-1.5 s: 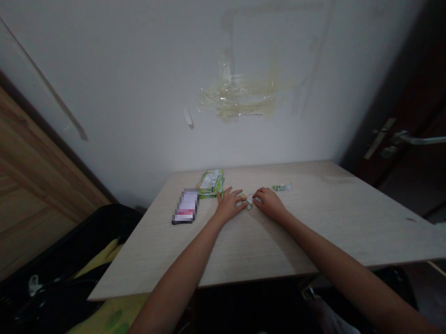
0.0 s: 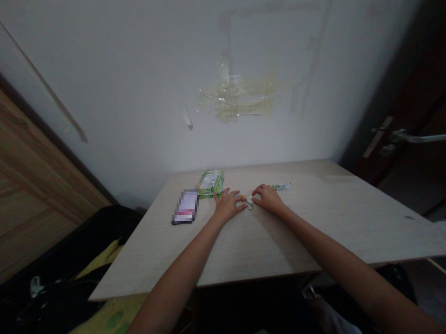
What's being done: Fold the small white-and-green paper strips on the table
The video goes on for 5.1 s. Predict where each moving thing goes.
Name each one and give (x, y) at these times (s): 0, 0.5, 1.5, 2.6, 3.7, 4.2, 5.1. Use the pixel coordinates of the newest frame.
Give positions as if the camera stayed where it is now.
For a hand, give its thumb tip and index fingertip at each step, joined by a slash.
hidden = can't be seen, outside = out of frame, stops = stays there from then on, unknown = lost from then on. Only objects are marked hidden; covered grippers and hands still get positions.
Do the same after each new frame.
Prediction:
right hand: (253, 199)/(254, 195) (254, 204)/(253, 196) (257, 204)/(251, 202) (252, 206)/(247, 204) (251, 201)/(250, 201) stops

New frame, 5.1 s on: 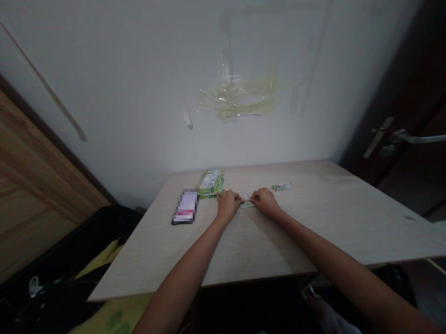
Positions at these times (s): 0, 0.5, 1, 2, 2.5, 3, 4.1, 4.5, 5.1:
left hand: (244, 200)/(241, 202) (244, 200)/(243, 199) (243, 202)/(247, 201) (250, 209)/(249, 204) stops
right hand: (250, 199)/(252, 200) (251, 200)/(251, 199) (251, 202)/(249, 202) (253, 198)/(254, 196) (251, 201)/(254, 195) (251, 203)/(254, 195) (251, 210)/(253, 196) (251, 209)/(254, 196) (256, 201)/(253, 201)

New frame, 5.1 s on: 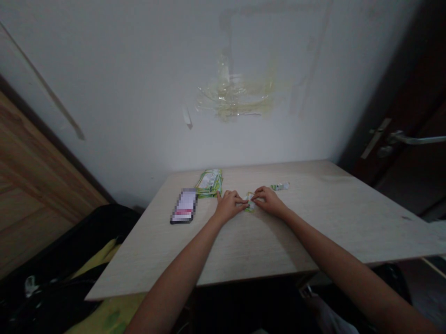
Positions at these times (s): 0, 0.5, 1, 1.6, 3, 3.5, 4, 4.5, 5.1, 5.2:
right hand: (254, 201)/(252, 200) (254, 200)/(252, 199) (254, 196)/(251, 193) (255, 196)/(252, 192) (250, 203)/(253, 197) (248, 210)/(253, 197) (251, 203)/(251, 197) (253, 200)/(252, 199) (254, 194)/(251, 193) (254, 195)/(251, 193)

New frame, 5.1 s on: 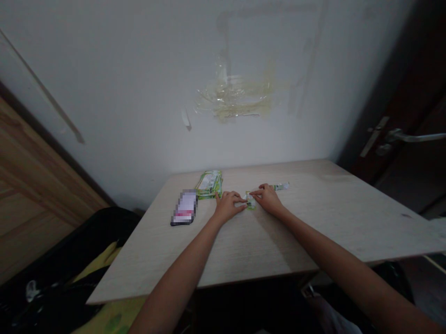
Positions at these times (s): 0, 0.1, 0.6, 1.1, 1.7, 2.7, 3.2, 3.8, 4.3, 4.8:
white-and-green paper strip: (249, 200) (249, 200) (248, 203) (247, 203) (247, 203) (248, 201) (247, 191) (243, 194) (245, 194) (246, 199)
left hand: (247, 206)/(247, 203) (247, 206)/(247, 203) (248, 206)/(247, 201) (247, 206)/(245, 199) (246, 206)/(244, 199) (245, 203)/(245, 195) (239, 197)/(238, 188) (238, 197)/(238, 189) (239, 200)/(242, 195) (244, 202)/(244, 198)
right hand: (254, 195)/(252, 193) (254, 195)/(251, 193) (252, 196)/(252, 195) (252, 197)/(250, 193) (253, 200)/(252, 195) (256, 196)/(257, 195) (261, 188)/(262, 190) (255, 200)/(253, 200) (253, 202)/(248, 201) (253, 202)/(248, 202)

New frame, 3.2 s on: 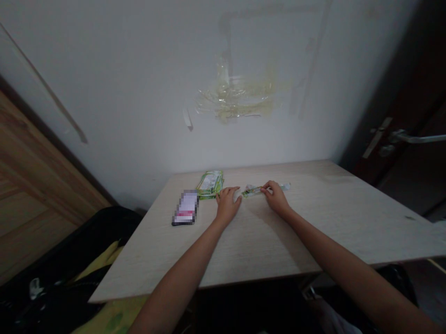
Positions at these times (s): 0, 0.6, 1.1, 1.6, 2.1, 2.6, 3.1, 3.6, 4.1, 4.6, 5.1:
white-and-green paper strip: (248, 191) (244, 194) (246, 195) (248, 199) (249, 199) (247, 200) (247, 201) (247, 202) (248, 201) (246, 200) (243, 196)
left hand: (240, 197)/(239, 188) (239, 198)/(239, 189) (240, 201)/(243, 195) (245, 202)/(245, 199) (243, 203)/(245, 198) (247, 204)/(244, 199) (246, 205)/(245, 199) (246, 204)/(246, 199) (245, 203)/(246, 198) (248, 204)/(246, 197) (245, 203)/(245, 200)
right hand: (262, 189)/(264, 190) (256, 200)/(254, 201) (255, 203)/(249, 202) (254, 202)/(250, 202) (256, 200)/(253, 196) (254, 201)/(255, 203) (257, 200)/(256, 198) (257, 200)/(257, 198) (257, 201)/(256, 200) (258, 204)/(253, 201) (256, 203)/(249, 203)

